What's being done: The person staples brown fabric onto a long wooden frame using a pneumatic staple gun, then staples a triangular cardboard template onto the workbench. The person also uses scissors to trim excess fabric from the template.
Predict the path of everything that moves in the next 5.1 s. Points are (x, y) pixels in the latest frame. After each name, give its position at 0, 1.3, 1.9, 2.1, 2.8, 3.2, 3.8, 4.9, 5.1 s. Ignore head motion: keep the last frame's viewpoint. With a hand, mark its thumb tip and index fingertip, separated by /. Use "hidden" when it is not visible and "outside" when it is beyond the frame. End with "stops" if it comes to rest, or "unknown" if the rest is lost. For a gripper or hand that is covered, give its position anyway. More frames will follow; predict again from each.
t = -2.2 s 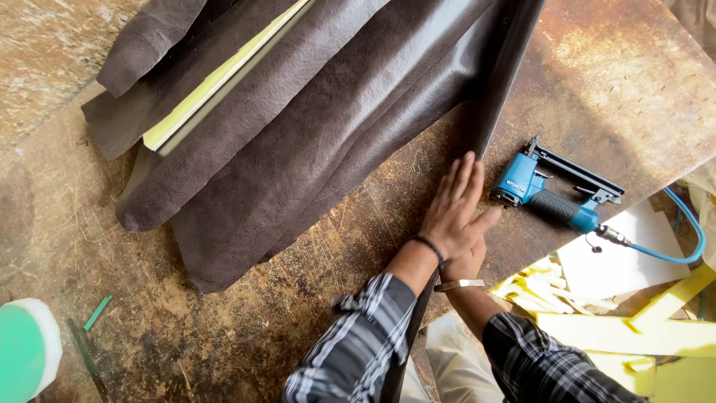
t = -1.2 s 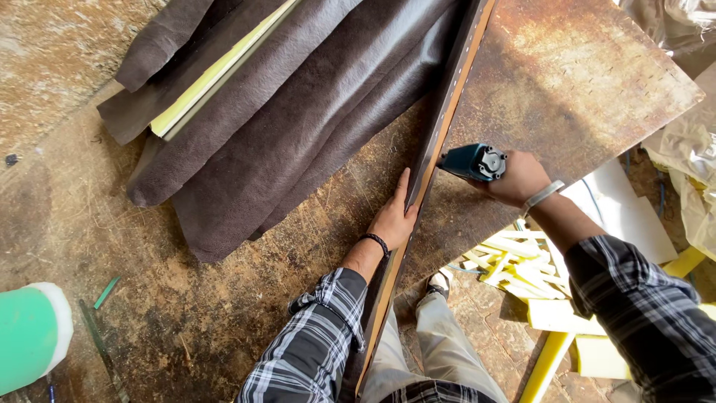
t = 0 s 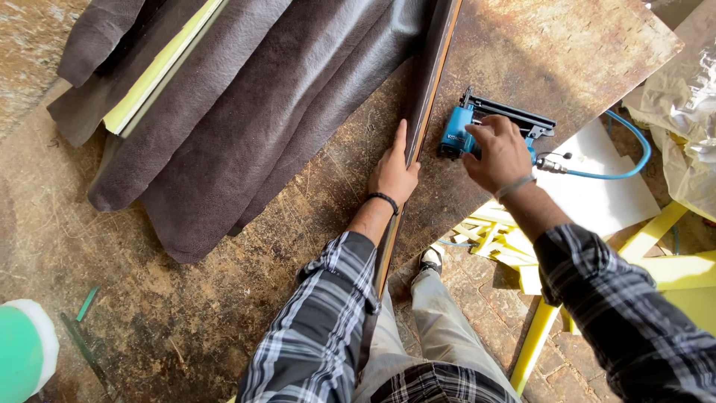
blue pneumatic staple gun: (492, 134) (497, 138) (475, 156) (466, 156) (440, 210) (434, 204) (505, 152) stops
long wooden frame covered in brown fabric: (412, 151) (427, 139) (431, 145) (434, 136) (424, 163) (422, 159) (452, 131) (434, 132) (436, 124)
left hand: (416, 166)/(399, 120) (424, 181)/(408, 143) (412, 194)/(400, 156) (412, 189)/(401, 150) (399, 233)/(391, 189) (386, 253)/(373, 211) (431, 219)/(426, 171) (424, 198)/(403, 155) (413, 218)/(400, 177)
right hand: (463, 156)/(466, 128) (426, 162)/(421, 173) (467, 174)/(476, 156) (458, 171)/(481, 164) (434, 226)/(466, 226) (433, 219)/(451, 217) (433, 205)/(412, 222) (430, 207)/(421, 207) (422, 205)/(417, 207)

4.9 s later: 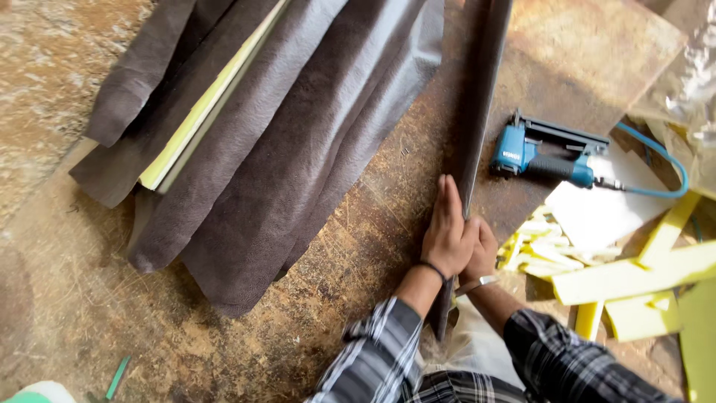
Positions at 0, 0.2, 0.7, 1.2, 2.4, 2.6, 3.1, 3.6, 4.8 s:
blue pneumatic staple gun: (546, 157) (546, 157) (521, 141) (495, 212) (482, 277) (471, 267) (464, 266) (455, 292) (424, 247)
long wooden frame covered in brown fabric: (471, 146) (473, 138) (491, 151) (481, 157) (478, 174) (460, 175) (456, 182) (456, 188) (410, 141)
left hand: (477, 213)/(447, 172) (464, 235)/(444, 195) (444, 247)/(430, 202) (440, 244)/(427, 203) (418, 267)/(416, 241) (420, 274)/(405, 239) (425, 281)/(406, 238) (433, 319)/(402, 266) (327, 308)/(323, 274)
right hand: (473, 221)/(462, 222) (465, 219)/(458, 222) (530, 172)/(537, 142) (507, 235)/(518, 229) (499, 295)/(513, 286) (490, 287)/(500, 281) (481, 282)/(493, 273) (475, 314)/(492, 298) (439, 252)/(415, 242)

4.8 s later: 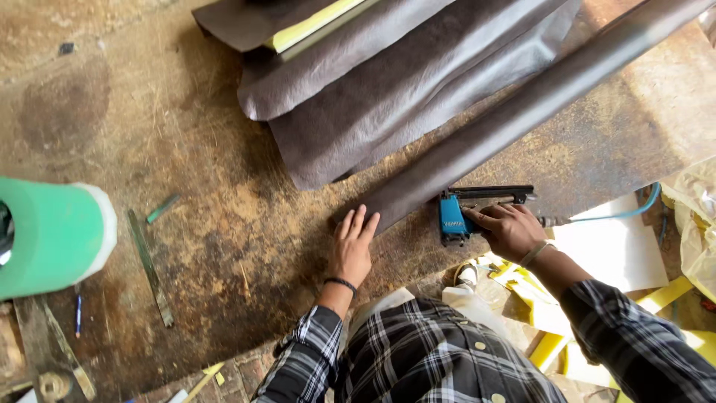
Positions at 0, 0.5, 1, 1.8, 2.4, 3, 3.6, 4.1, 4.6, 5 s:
blue pneumatic staple gun: (479, 215) (474, 202) (501, 222) (501, 222) (501, 222) (501, 222) (501, 222) (501, 222) (501, 222) (440, 274)
long wooden frame covered in brown fabric: (526, 110) (513, 80) outside outside outside outside outside outside hidden hidden
left hand: (363, 240)/(375, 207) (379, 234)/(371, 172) (479, 292)/(508, 228) outside outside outside outside outside/(552, 391) (403, 327)/(404, 313) (272, 278)/(275, 261)
right hand: (483, 227)/(465, 211) (458, 224)/(456, 207) (535, 260)/(541, 260) outside outside outside outside outside (537, 366)/(541, 348) (384, 293)/(393, 268)

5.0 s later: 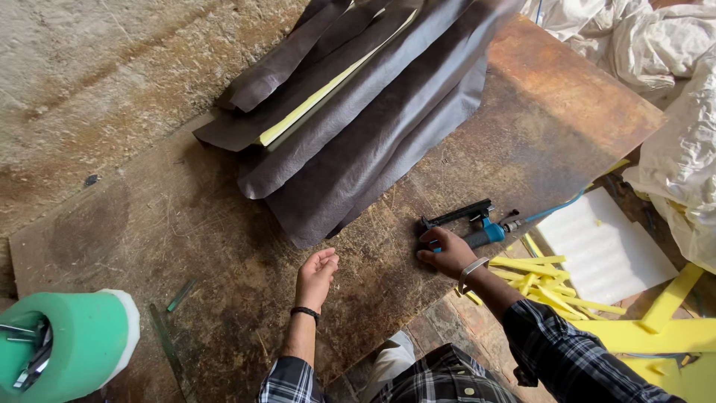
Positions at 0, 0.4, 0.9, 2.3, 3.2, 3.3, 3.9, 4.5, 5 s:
blue pneumatic staple gun: (461, 229) (475, 206) (502, 154) (500, 144) stops
triangular brown fabric piece: (285, 56) (285, 56) (285, 56) (305, 31) (296, 71) (287, 94) (290, 221) (305, 285) (325, 266)
triangular printed cardboard template: hidden hidden hidden hidden hidden hidden hidden (305, 341) (325, 318)
left hand: (334, 260)/(333, 250) (301, 142)/(287, 127) (306, 124)/(284, 109) (286, 90)/(265, 77) (237, 115)/(235, 99) (227, 126)/(227, 111) (227, 269)/(219, 245) (271, 348)/(256, 326) (266, 373)/(258, 373)
right hand: (422, 257)/(425, 239) (452, 238)/(431, 224) (459, 183)/(455, 167) (390, 141)/(387, 132) (391, 134)/(386, 124) (385, 131)/(379, 115) (359, 178)/(341, 141) (379, 287)/(383, 273) (430, 252)/(432, 244)

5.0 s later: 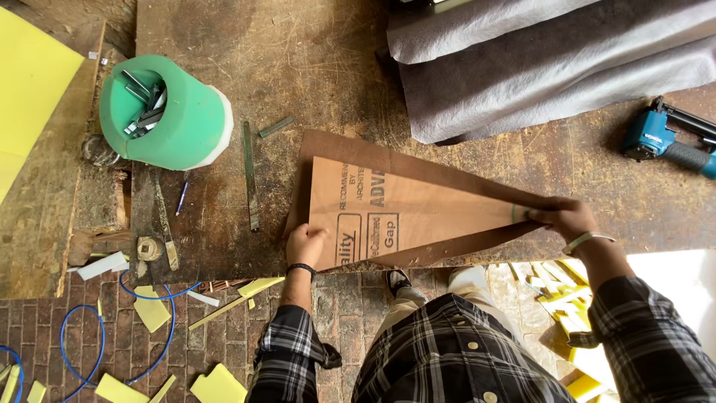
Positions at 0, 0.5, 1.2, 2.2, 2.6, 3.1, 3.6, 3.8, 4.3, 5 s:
triangular brown fabric piece: (414, 168) (449, 220) (444, 245) (441, 236) (442, 238) (443, 235) (435, 244) (452, 235) (461, 243) (448, 231)
triangular printed cardboard template: (397, 213) (430, 182) (418, 197) (424, 186) (427, 189) (427, 187) (432, 195) (428, 190) (422, 201) (420, 184)
left hand: (325, 228)/(313, 225) (323, 220)/(318, 222) (368, 250)/(343, 195) (370, 235)/(351, 183) (371, 237)/(353, 183) (373, 234)/(354, 179) (509, 192)/(496, 177) (533, 170)/(503, 157) (524, 183)/(504, 160) (561, 193)/(521, 157)
right hand: (535, 210)/(537, 204) (569, 191)/(569, 188) (581, 194)/(574, 196) (588, 200)/(581, 202) (589, 200)/(581, 202) (588, 197)/(582, 201) (590, 208)/(585, 210) (582, 218)/(578, 219) (586, 232)/(583, 237) (567, 216)/(560, 225)

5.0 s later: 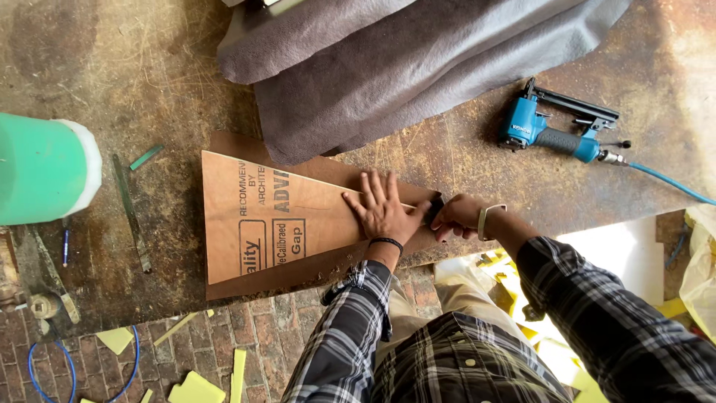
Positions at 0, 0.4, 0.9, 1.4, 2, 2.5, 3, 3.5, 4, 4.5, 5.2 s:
blue pneumatic staple gun: (556, 127) (556, 127) (542, 135) (467, 233) (462, 237) (483, 250) (336, 235) (256, 208) (265, 208) (258, 209) (222, 186)
triangular brown fabric piece: (319, 268) (323, 263) (318, 264) (318, 264) (318, 264) (318, 264) (317, 271) (304, 261) (304, 257) (280, 260) (282, 264)
triangular printed cardboard template: (293, 215) (301, 212) (296, 213) (296, 213) (296, 213) (296, 213) (301, 213) (311, 216) (312, 217) (289, 220) (287, 234)
left hand: (427, 202)/(384, 169) (436, 218)/(397, 165) (435, 216)/(396, 165) (435, 208)/(394, 161) (425, 204)/(394, 162) (414, 206)/(386, 164) (219, 219)/(199, 215) (214, 174)/(198, 162) (222, 167)/(207, 166) (219, 179)/(202, 183) (232, 216)/(225, 197)
right hand: (440, 221)/(436, 229) (453, 214)/(445, 221) (530, 162)/(545, 126) (463, 264)/(471, 262) (460, 267)/(469, 264) (482, 283)/(490, 278) (345, 269)/(355, 251) (269, 222)/(280, 213) (277, 225)/(289, 216) (272, 225)/(284, 216) (236, 200)/(246, 192)

